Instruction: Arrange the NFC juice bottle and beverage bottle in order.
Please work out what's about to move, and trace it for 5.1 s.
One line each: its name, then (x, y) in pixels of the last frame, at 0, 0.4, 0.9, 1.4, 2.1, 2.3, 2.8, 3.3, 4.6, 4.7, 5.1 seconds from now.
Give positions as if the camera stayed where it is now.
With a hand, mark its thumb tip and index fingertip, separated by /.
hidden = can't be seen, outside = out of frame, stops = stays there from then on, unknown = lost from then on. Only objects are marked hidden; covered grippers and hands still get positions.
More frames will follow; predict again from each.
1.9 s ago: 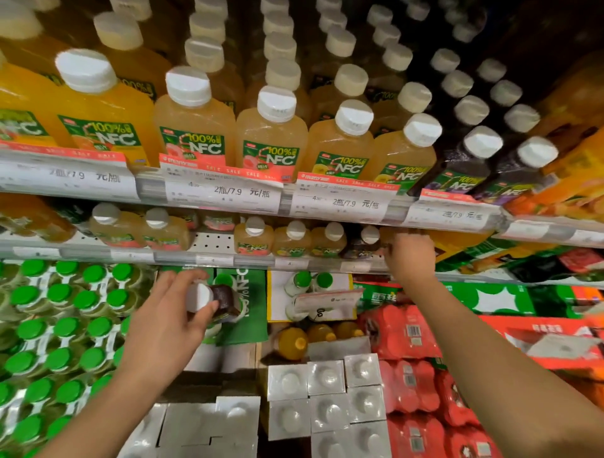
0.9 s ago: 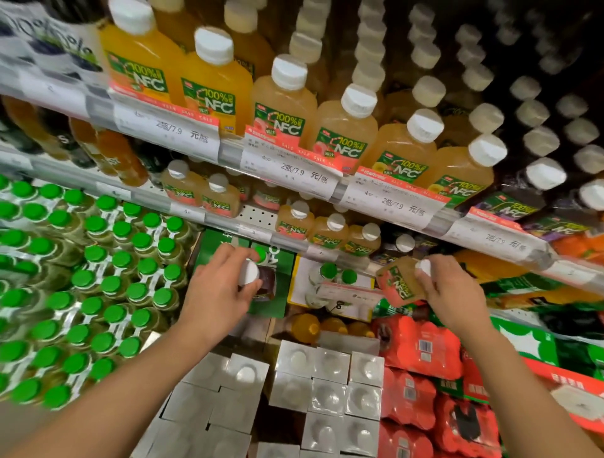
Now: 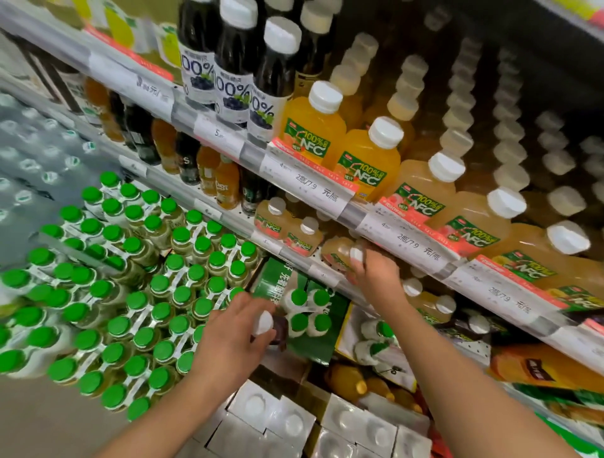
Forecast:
dark purple NFC juice bottle: (274, 328) (253, 318) (269, 316) (280, 321) (307, 341) (319, 347) (328, 341) (327, 336) (318, 325) (311, 324) (322, 323)
left hand: (273, 334)/(274, 310) (252, 327)/(253, 304) (266, 320)/(269, 300) (271, 325)/(274, 304) (294, 345)/(298, 324) (301, 347)/(306, 327) (308, 343)/(314, 323) (306, 338)/(312, 318) (306, 327)/(309, 304) (301, 326)/(304, 304) (313, 321)/(316, 300)
right hand: (355, 257)/(361, 267) (343, 252)/(345, 255) (365, 251)/(371, 240) (378, 270)/(369, 253) (415, 297)/(411, 276) (411, 296)/(406, 275) (374, 272)/(379, 271) (404, 285)/(405, 285) (343, 252)/(346, 245) (341, 254)/(338, 253) (350, 261)/(351, 250)

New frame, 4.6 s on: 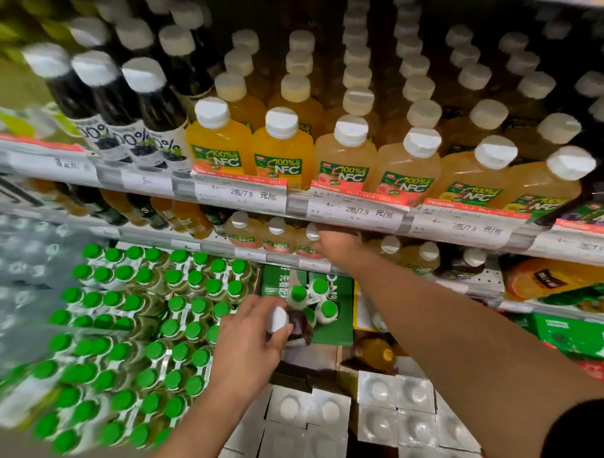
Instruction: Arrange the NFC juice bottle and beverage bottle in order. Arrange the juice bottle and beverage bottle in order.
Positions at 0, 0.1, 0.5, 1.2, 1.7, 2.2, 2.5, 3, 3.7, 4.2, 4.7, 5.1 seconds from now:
dark purple NFC juice bottle: (291, 323) (287, 325) (293, 320) (446, 314) (499, 270) (490, 269) (491, 270) (492, 271) (507, 274) stops
left hand: (289, 326)/(285, 304) (284, 326)/(280, 306) (293, 319)/(290, 298) (467, 327)/(468, 300) (475, 262)/(466, 249) (469, 264)/(459, 251) (469, 260)/(466, 250) (489, 281)/(487, 262) (459, 377)/(448, 340) (357, 336)/(345, 273) (199, 54)/outside (198, 81)/outside
right hand: (316, 239)/(319, 231) (315, 241)/(314, 241) (321, 246)/(321, 235) (448, 333)/(443, 297) (506, 278)/(517, 269) (509, 272)/(503, 258) (512, 275)/(496, 259) (512, 295)/(511, 268) (522, 385)/(489, 346) (509, 185)/(573, 24) (410, 82)/outside (386, 82)/outside

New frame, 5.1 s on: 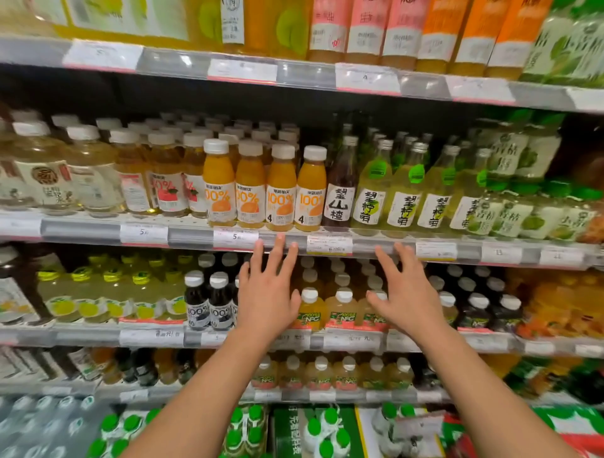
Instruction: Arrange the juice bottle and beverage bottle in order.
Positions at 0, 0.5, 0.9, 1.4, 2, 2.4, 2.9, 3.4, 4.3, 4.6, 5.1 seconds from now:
tall amber drink bottle with white label: (243, 24) (243, 24) (243, 24) (243, 24) outside outside (200, 181) (149, 358) outside outside outside
left hand: (298, 291)/(291, 244) (296, 293)/(294, 242) (255, 213)/(260, 171) (117, 129)/(122, 72) (128, 144)/(132, 84) (140, 148)/(135, 84) (138, 143)/(122, 74) (103, 315)/(126, 280) outside outside outside
right hand: (365, 288)/(378, 245) (361, 293)/(379, 245) (327, 246)/(330, 198) (256, 134)/(276, 76) outside outside (95, 206)/(159, 133) (73, 401)/(114, 340) outside outside outside

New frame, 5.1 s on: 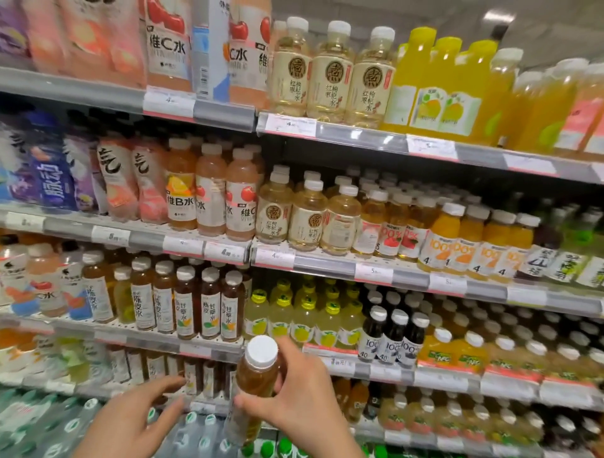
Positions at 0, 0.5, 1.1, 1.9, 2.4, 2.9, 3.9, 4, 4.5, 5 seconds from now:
tall amber drink bottle with white label: (252, 389) (211, 349) (175, 332) (107, 318) (91, 291) (107, 289) (117, 289) stops
yellow-green juice bottle with white cap: (124, 296) (124, 296) (118, 302) (33, 337) outside outside outside outside outside (28, 371)
left hand: (190, 399)/(192, 381) (129, 344)/(131, 324) (119, 283)/(128, 273) (41, 313)/(33, 294) outside outside outside/(7, 318) (1, 359)/(13, 319) (13, 358)/(23, 316) (46, 354)/(55, 314)
right hand: (232, 400)/(266, 350) (186, 361)/(211, 324) (147, 341)/(178, 305) (80, 313)/(116, 290) (77, 293)/(95, 262) (98, 287)/(116, 259) (128, 285)/(138, 255) (131, 287)/(148, 258) (128, 288)/(148, 256) (84, 341)/(108, 322)

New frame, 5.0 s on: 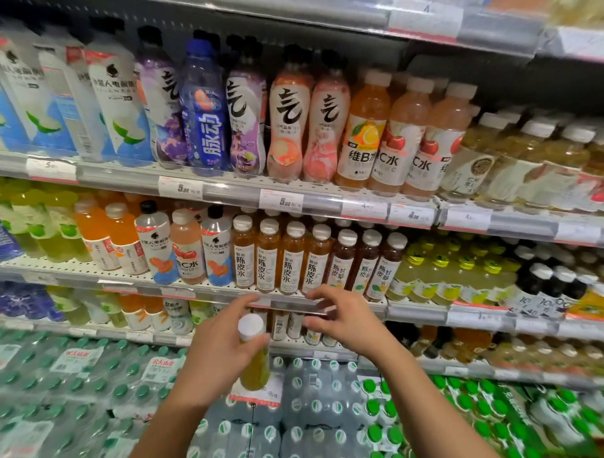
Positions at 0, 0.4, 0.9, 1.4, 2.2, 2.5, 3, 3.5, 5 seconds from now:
yellow-green juice bottle with white cap: (253, 352) (346, 319) (550, 264) outside outside outside outside outside outside
left hand: (271, 336)/(261, 293) (367, 298)/(354, 254) (507, 247)/(491, 214) (494, 278)/(481, 241) outside outside outside outside outside
right hand: (301, 321)/(305, 298) (325, 338)/(338, 291) (516, 264)/(529, 250) outside outside outside outside outside outside

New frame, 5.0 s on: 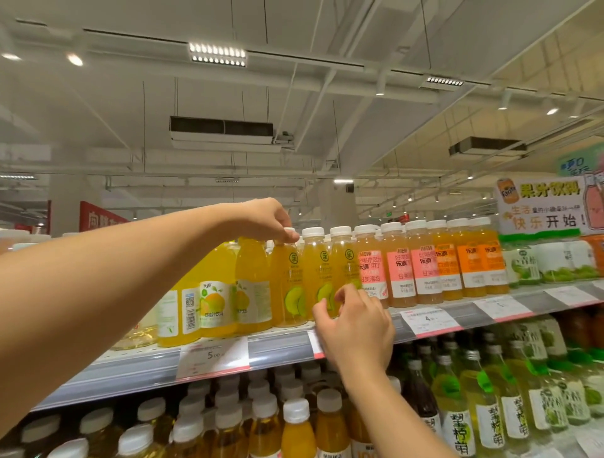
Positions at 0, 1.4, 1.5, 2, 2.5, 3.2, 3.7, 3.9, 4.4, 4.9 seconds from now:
yellow-green juice bottle with white cap: (344, 264) (348, 267) (348, 273) (349, 275) (351, 274) (349, 279) (350, 272) (350, 272) (350, 272) hidden
left hand: (300, 236)/(286, 243) (332, 242)/(318, 243) (341, 233)/(328, 233) (360, 244)/(348, 239) (365, 240)/(365, 232) (359, 242)/(362, 222) (329, 443)/(335, 380) outside outside outside
right hand: (323, 298)/(333, 304) (336, 293)/(353, 291) (364, 290)/(377, 291) (359, 301)/(375, 298) (353, 302)/(370, 300) (357, 305)/(371, 308) (351, 427)/(364, 373) outside outside outside

